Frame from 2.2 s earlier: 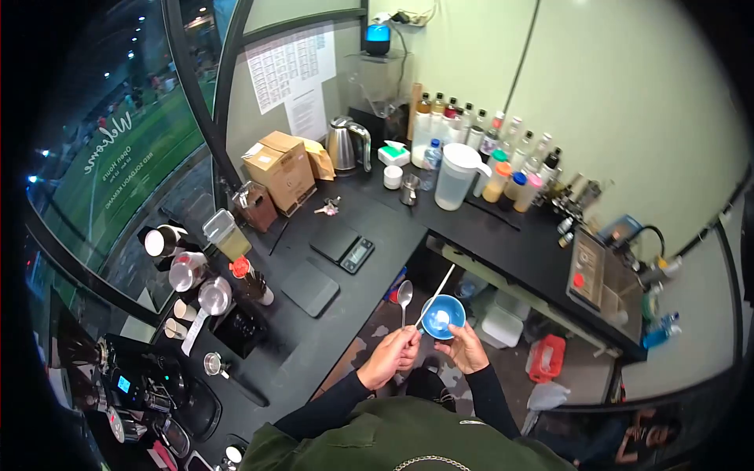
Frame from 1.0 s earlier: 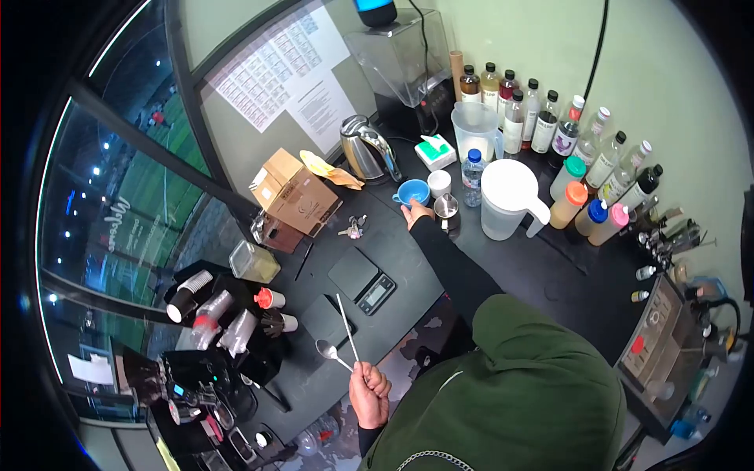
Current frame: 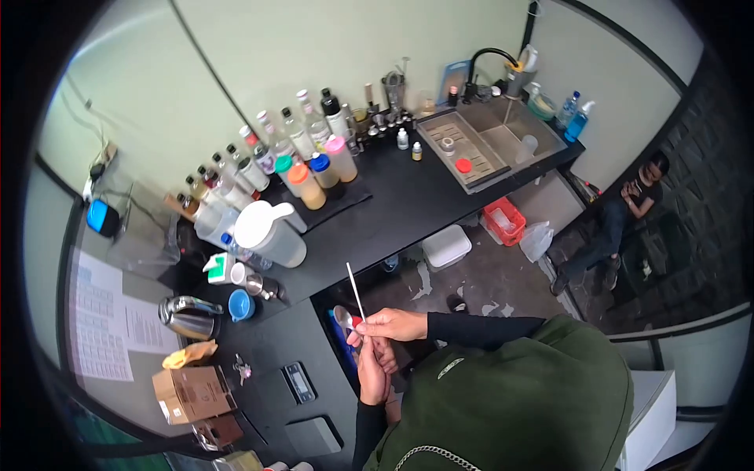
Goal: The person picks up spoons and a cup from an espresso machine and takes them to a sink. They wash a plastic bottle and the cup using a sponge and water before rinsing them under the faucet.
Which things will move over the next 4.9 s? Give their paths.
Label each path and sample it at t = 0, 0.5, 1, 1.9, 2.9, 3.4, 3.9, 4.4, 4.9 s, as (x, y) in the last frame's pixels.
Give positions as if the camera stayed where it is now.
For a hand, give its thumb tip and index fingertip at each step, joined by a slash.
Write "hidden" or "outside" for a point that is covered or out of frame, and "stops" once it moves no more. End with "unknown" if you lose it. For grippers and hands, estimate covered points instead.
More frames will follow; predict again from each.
metal spoon: (348, 323) (466, 227) (491, 190) hidden hidden hidden hidden hidden hidden
thin flat metal stirrer: (357, 296) (457, 206) (494, 185) (361, 85) (371, 144) (435, 142) (444, 141) (377, 86) hidden
left hand: (363, 335)/(383, 347) (474, 240)/(459, 232) (484, 174)/(481, 170) (386, 158)/(391, 158) (376, 149)/(381, 147) (409, 131)/(413, 131) (422, 143)/(409, 147) (428, 189)/(417, 192) (378, 179)/(373, 181)
right hand: (359, 328)/(351, 341) (482, 224)/(481, 241) (512, 199)/(515, 213) (378, 87)/(380, 88) (388, 153)/(385, 156) (460, 151)/(456, 152) (474, 136)/(470, 138) (383, 81)/(382, 82) (357, 105)/(356, 106)

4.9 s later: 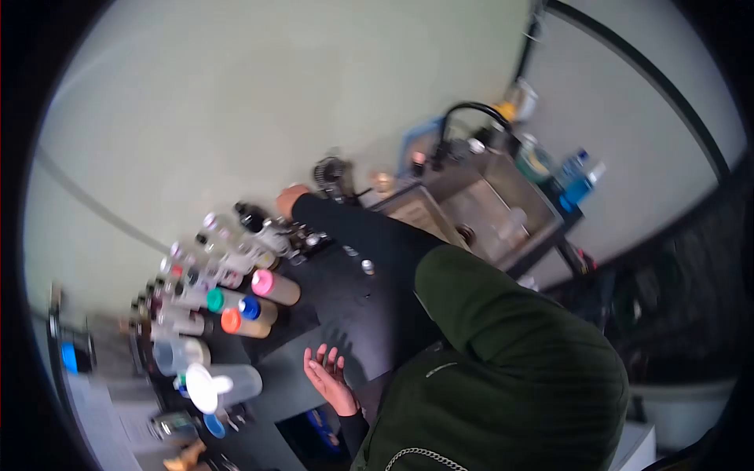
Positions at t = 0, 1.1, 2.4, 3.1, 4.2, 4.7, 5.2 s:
translucent plastic bottle: (510, 224) (514, 195) (515, 197) (527, 198) (526, 227) (512, 180) (510, 191)
yellow sponge: (535, 162) (535, 162) (531, 158) (541, 188) (542, 212) (530, 196) (502, 190)
left hand: (310, 363)/(309, 349) (475, 247)/(472, 243) (529, 209)/(505, 195) (534, 214)/(519, 190) (527, 220)/(522, 227) (501, 180)/(503, 182) (510, 183)/(520, 187)
right hand: (285, 211)/(287, 209) (512, 209)/(517, 186) (537, 160)/(527, 144) (544, 190)/(533, 185) (553, 206)/(542, 198) (540, 204)/(536, 193) (532, 205)/(532, 198)

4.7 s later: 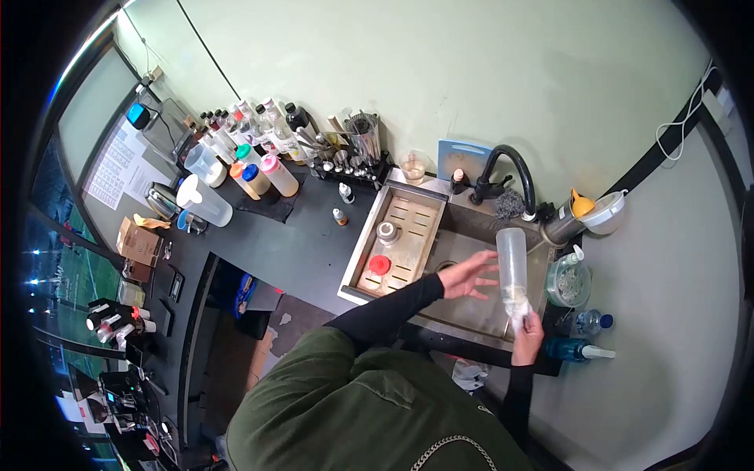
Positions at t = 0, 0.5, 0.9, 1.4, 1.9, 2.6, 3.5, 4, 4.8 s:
translucent plastic bottle: (512, 268) (495, 274) (488, 266) (456, 278) (434, 278) (446, 248) (513, 319) (517, 303) (504, 269)
yellow sponge: (515, 299) (489, 265) (487, 251) (453, 263) (436, 263) (444, 239) (506, 299) (514, 284) (496, 253)
long metal bar spoon: hidden hidden hidden hidden (366, 121) (458, 310) (518, 343) (521, 329) (509, 295)
left hand: (485, 252)/(498, 259) (504, 268)/(513, 282) (494, 259)/(503, 271) (459, 266)/(463, 291) (436, 269)/(451, 286) (448, 231)/(462, 261) (525, 319)/(525, 315) (530, 302)/(528, 304) (508, 253)/(505, 253)
right hand: (515, 317)/(524, 304) (504, 307)/(510, 302) (489, 307)/(494, 289) (460, 188)/(456, 177) (369, 108)/(373, 108) (465, 350)/(472, 337) (517, 356)/(518, 350) (523, 341)/(526, 331) (513, 308)/(516, 303)

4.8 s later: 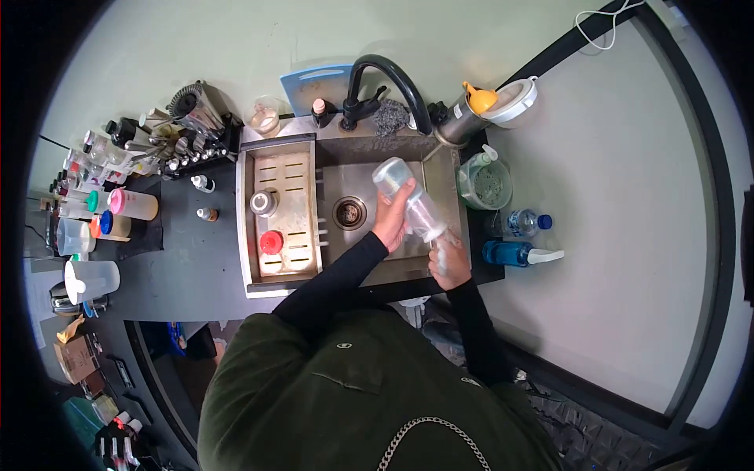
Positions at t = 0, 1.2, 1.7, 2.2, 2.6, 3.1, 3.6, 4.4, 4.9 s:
yellow sponge: (394, 183) (403, 188) (398, 189) (404, 190) (404, 190) (400, 190) (399, 196) (401, 210) (399, 205)
long metal bar spoon: (425, 225) (428, 239) (425, 242) (429, 239) (431, 243) (426, 246) (425, 246) stops
left hand: (408, 182)/(404, 179) (419, 192)/(409, 189) (416, 189)/(411, 188) (423, 192)/(416, 197) (424, 195)/(411, 201) (421, 195)/(406, 198) (412, 193)/(406, 194) (397, 177)/(399, 183) (395, 171)/(401, 174)
right hand: (435, 237)/(436, 231) (427, 256)/(423, 251) (422, 255)/(422, 252) (434, 255)/(437, 252) (432, 257)/(433, 250) (431, 266)/(428, 257) (435, 262)/(438, 276) (427, 265)/(422, 258) (438, 268)/(431, 249)

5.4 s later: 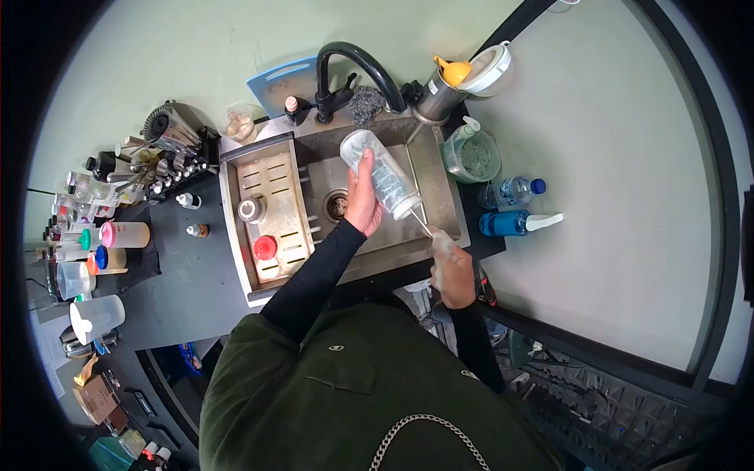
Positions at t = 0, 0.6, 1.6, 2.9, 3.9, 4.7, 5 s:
translucent plastic bottle: (381, 174) (388, 176) (400, 180) (379, 182) (381, 178) (389, 184) (395, 184)
yellow sponge: (386, 183) (391, 180) (396, 166) (388, 196) (388, 191) (381, 168) (388, 171)
long metal bar spoon: (419, 220) (419, 225) (414, 224) (401, 225) (401, 224) (403, 216) (405, 228)
left hand: (367, 152)/(379, 152) (369, 152)/(396, 159) (396, 157)/(395, 154) (389, 168)/(388, 169) (391, 163)/(391, 165) (400, 174)/(398, 174) (385, 166)/(397, 170)
right hand: (435, 244)/(428, 232) (436, 244)/(428, 232) (419, 244)/(417, 230) (407, 249)/(406, 246) (406, 245)/(404, 239) (405, 233)/(406, 233) (406, 239)/(407, 235)

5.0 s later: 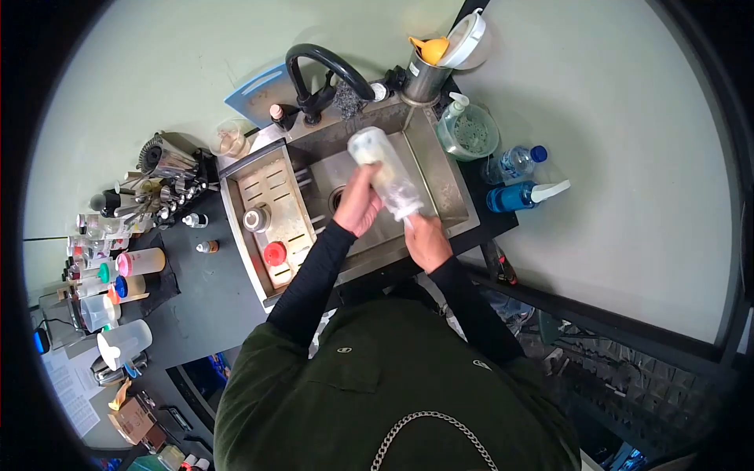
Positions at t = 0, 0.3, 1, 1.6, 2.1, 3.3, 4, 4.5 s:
translucent plastic bottle: (385, 173) (373, 176) (382, 174) (358, 168) (361, 159) (370, 171) (365, 168) (382, 177)
yellow sponge: (376, 161) (367, 172) (367, 155) (368, 182) (369, 169) (369, 172) (368, 171) (363, 157)
left hand: (370, 156)/(387, 159) (377, 162)/(380, 161) (383, 156)/(390, 158) (351, 151)/(366, 155) (347, 141)/(368, 145) (355, 154)/(384, 158) (350, 155)/(369, 150) (378, 160)/(391, 154)
right hand: (407, 226)/(408, 222) (405, 229)/(406, 225) (411, 229)/(410, 223) (422, 240)/(410, 220) (420, 239)/(411, 213) (412, 242)/(409, 230) (413, 233)/(407, 224) (415, 225)/(407, 212)

